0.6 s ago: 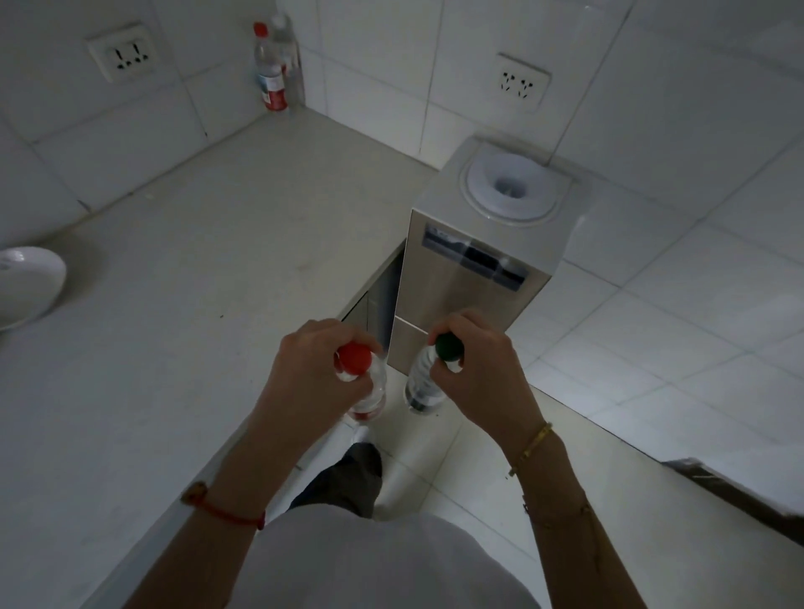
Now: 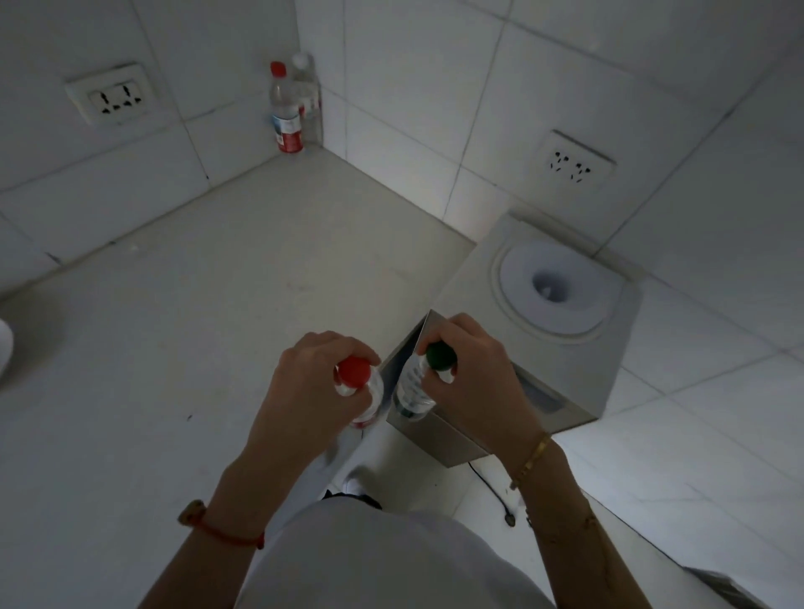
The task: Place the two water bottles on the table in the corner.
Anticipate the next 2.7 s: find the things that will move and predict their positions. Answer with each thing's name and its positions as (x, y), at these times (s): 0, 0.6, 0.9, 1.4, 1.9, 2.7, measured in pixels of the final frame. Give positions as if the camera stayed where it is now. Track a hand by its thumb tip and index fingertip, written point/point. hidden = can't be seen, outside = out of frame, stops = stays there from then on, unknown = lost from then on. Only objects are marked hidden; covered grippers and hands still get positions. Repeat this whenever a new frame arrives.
red-capped water bottle: (362, 394) (334, 285) (325, 234) (318, 138) (310, 111) (308, 113)
green-capped water bottle: (421, 383) (379, 278) (364, 224) (350, 134) (330, 104) (327, 103)
left hand: (365, 393)/(374, 364) (338, 283)/(343, 253) (329, 228)/(333, 201) (321, 128)/(322, 107) (307, 100)/(314, 84) (303, 95)/(305, 81)
right hand: (423, 373)/(423, 354) (385, 264)/(380, 250) (366, 210)/(360, 193) (348, 121)/(343, 103) (324, 89)/(319, 78) (325, 82)/(316, 67)

